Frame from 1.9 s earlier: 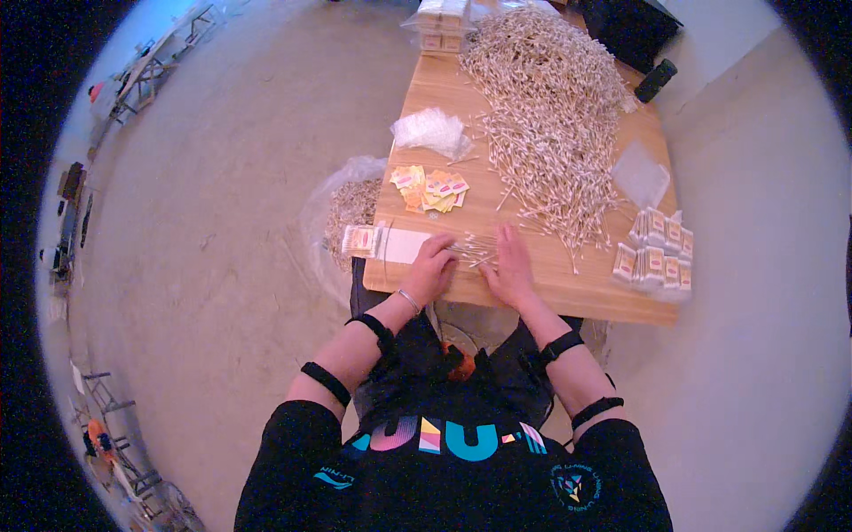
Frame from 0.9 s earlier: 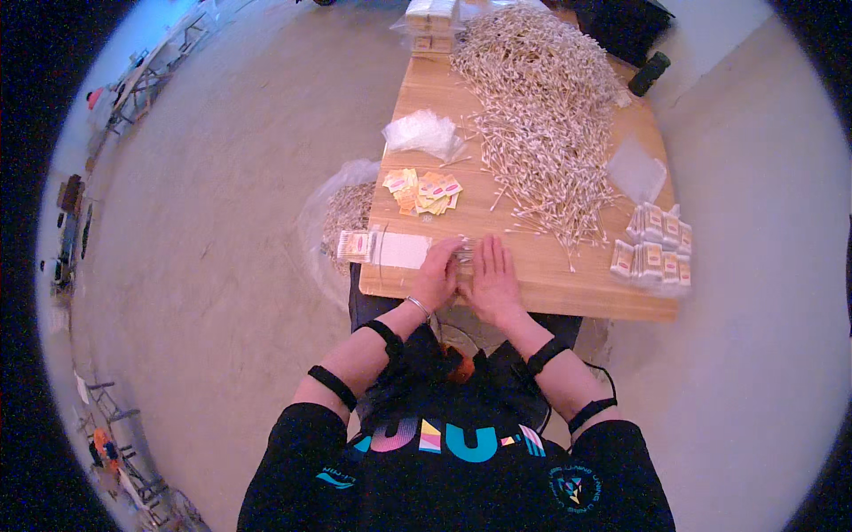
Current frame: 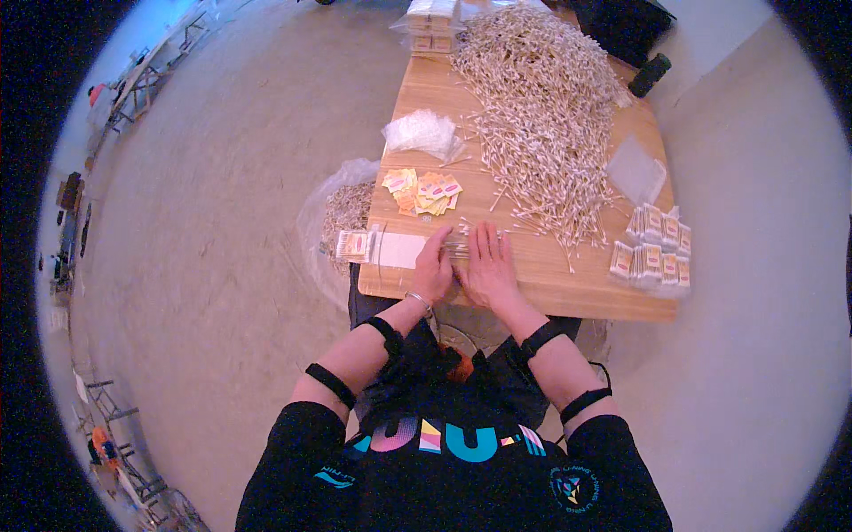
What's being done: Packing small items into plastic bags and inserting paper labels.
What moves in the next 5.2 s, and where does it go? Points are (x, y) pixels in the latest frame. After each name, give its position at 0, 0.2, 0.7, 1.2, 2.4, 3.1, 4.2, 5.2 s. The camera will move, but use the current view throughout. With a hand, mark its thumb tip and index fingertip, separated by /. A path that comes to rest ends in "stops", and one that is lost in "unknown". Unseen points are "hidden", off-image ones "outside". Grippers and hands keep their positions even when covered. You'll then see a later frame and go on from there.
left hand: (442, 253)/(447, 228) (442, 247)/(445, 224) (445, 242)/(445, 216) (448, 240)/(451, 222) (448, 237)/(450, 221) (445, 232)/(446, 218) (443, 230)/(449, 218) (435, 231)/(446, 221)
right hand: (458, 266)/(476, 229) (460, 260)/(476, 223) (471, 259)/(481, 227) (461, 274)/(475, 236) (474, 247)/(489, 222) (484, 234)/(485, 218) (455, 270)/(476, 236) (448, 275)/(469, 236)

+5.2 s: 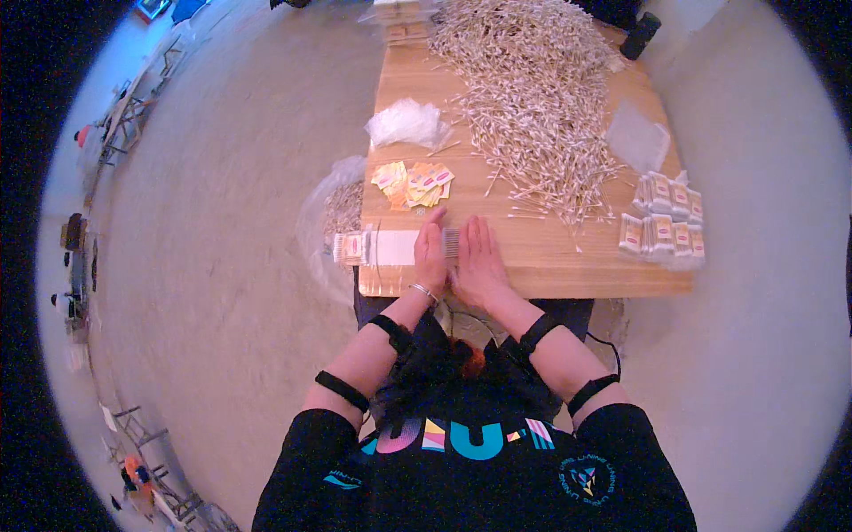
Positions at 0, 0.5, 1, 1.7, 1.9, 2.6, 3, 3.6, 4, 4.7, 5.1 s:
bunch of cotton swabs: (454, 246) (452, 243) (453, 242) (452, 241) (452, 241) (453, 239) (454, 242) (454, 241) (451, 247) (401, 250) (401, 245)
left hand: (431, 224)/(442, 212) (434, 224)/(441, 214) (461, 281)/(455, 253) (464, 281)/(454, 249) (466, 277)/(453, 245) (470, 273)/(452, 241) (471, 269)/(451, 238) (451, 257)/(444, 232) (450, 255)/(445, 236) (378, 232)/(388, 218) (380, 230)/(390, 217)

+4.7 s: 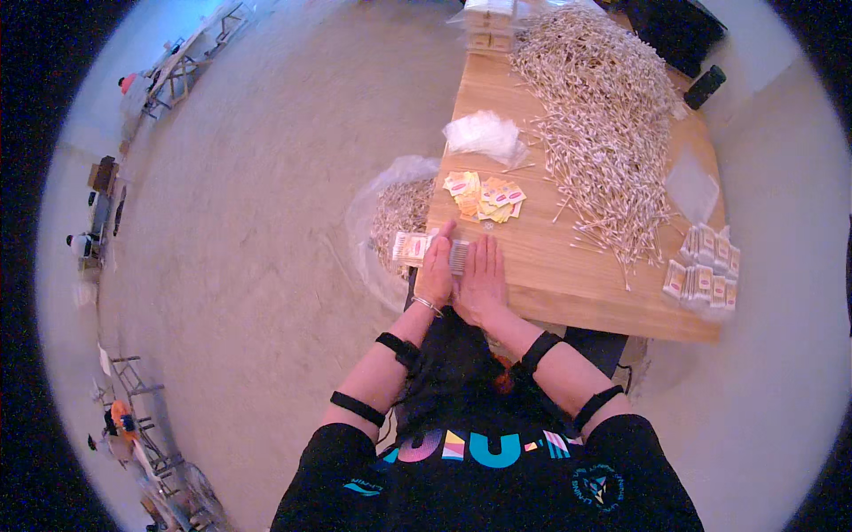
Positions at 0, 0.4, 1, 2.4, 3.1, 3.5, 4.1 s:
left hand: (442, 237)/(451, 224) (445, 235)/(454, 223) (410, 236)/(405, 222) (411, 229)/(422, 219) (505, 272)/(513, 246) (521, 265)/(525, 236) (536, 270)/(542, 262)
right hand: (455, 277)/(476, 242) (453, 276)/(474, 238) (441, 275)/(467, 236) (419, 239)/(435, 212) (595, 257)/(610, 241) (550, 249)/(555, 229) (556, 240)/(559, 231)

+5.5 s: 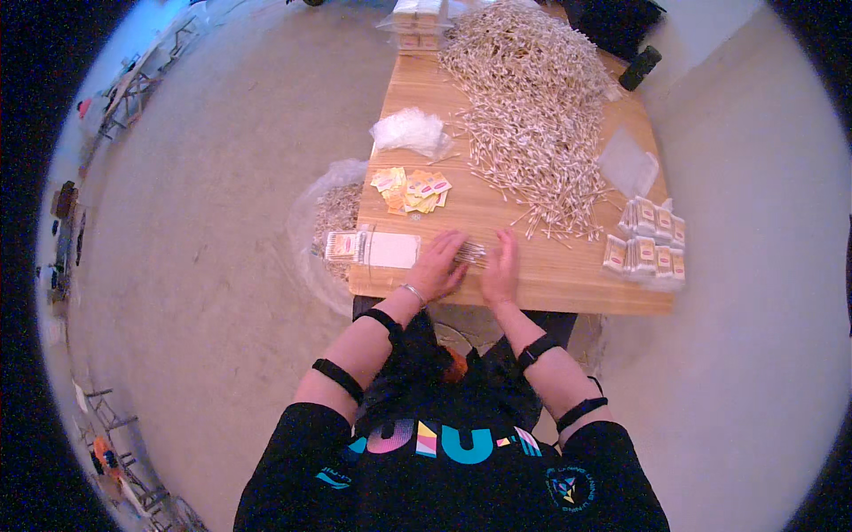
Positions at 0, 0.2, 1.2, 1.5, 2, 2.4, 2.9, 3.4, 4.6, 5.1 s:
bunch of cotton swabs: (473, 253) (469, 252) (472, 253) (470, 253) (458, 250) (457, 252) (446, 254) stops
left hand: (463, 266)/(465, 235) (456, 255)/(457, 229) (463, 271)/(466, 241) (464, 269)/(462, 234) (463, 267)/(457, 224) (438, 235)/(432, 216) (421, 231)/(427, 217) (426, 231)/(430, 216) stops
right hand: (488, 249)/(494, 231) (468, 250)/(483, 223) (518, 219)/(529, 212) (516, 222)/(521, 214) (475, 234)/(472, 221) (479, 239)/(481, 221) (463, 240)/(466, 221) (467, 242)/(468, 220) (458, 242)/(471, 213) (441, 273)/(461, 237)

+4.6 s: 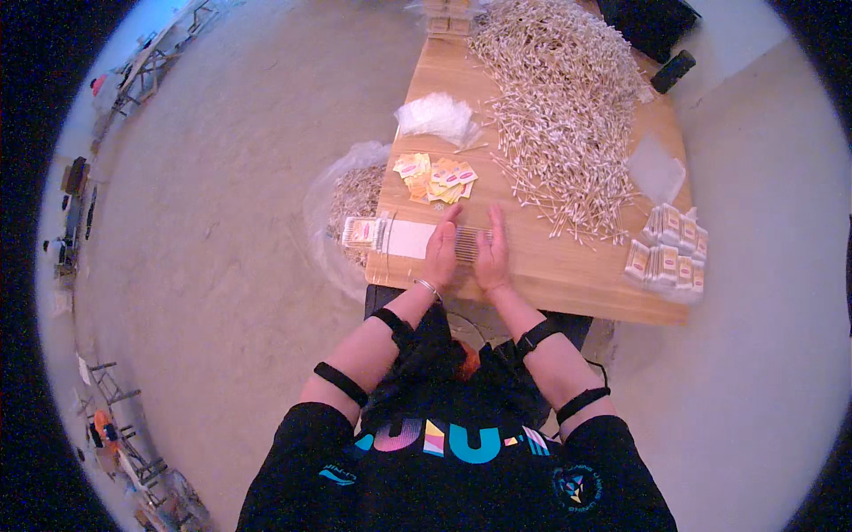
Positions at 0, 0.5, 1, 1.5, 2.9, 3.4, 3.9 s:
left hand: (448, 221)/(456, 207) (451, 223)/(457, 208) (448, 222)/(456, 209) (446, 219)/(454, 206) (473, 285)/(464, 249) (474, 279)/(465, 245) (472, 271)/(466, 240)
right hand: (481, 235)/(496, 206) (461, 264)/(484, 229) (457, 269)/(479, 230) (455, 275)/(479, 229) (464, 273)/(479, 227) stops

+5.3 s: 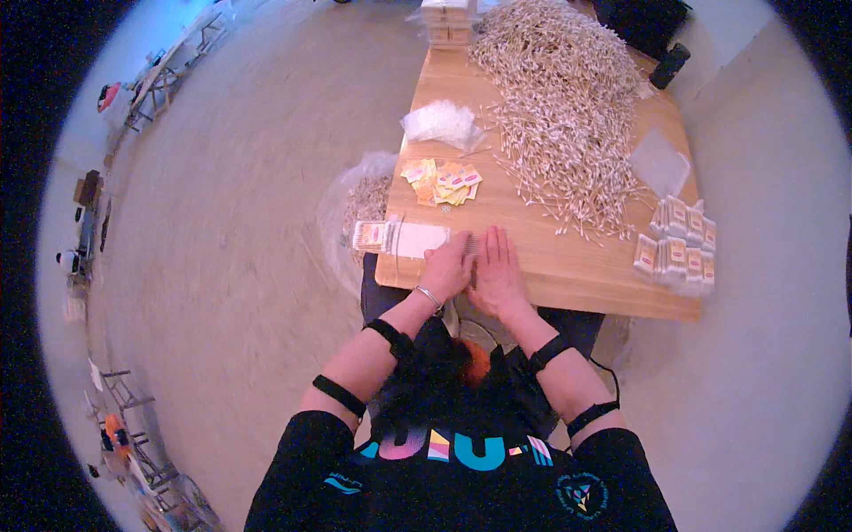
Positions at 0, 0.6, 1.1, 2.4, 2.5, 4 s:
bunch of cotton swabs: (474, 247) (430, 241) (411, 241) hidden hidden hidden
left hand: (468, 255)/(463, 231) (420, 227)/(423, 212) (368, 228)/(360, 208) (375, 217)/(387, 208) (376, 217)/(387, 208) (381, 229)/(388, 233)
right hand: (468, 276)/(488, 233) (427, 265)/(445, 228) (404, 264)/(429, 226) (389, 230)/(406, 203) (387, 230)/(404, 203) (382, 229)/(386, 210)

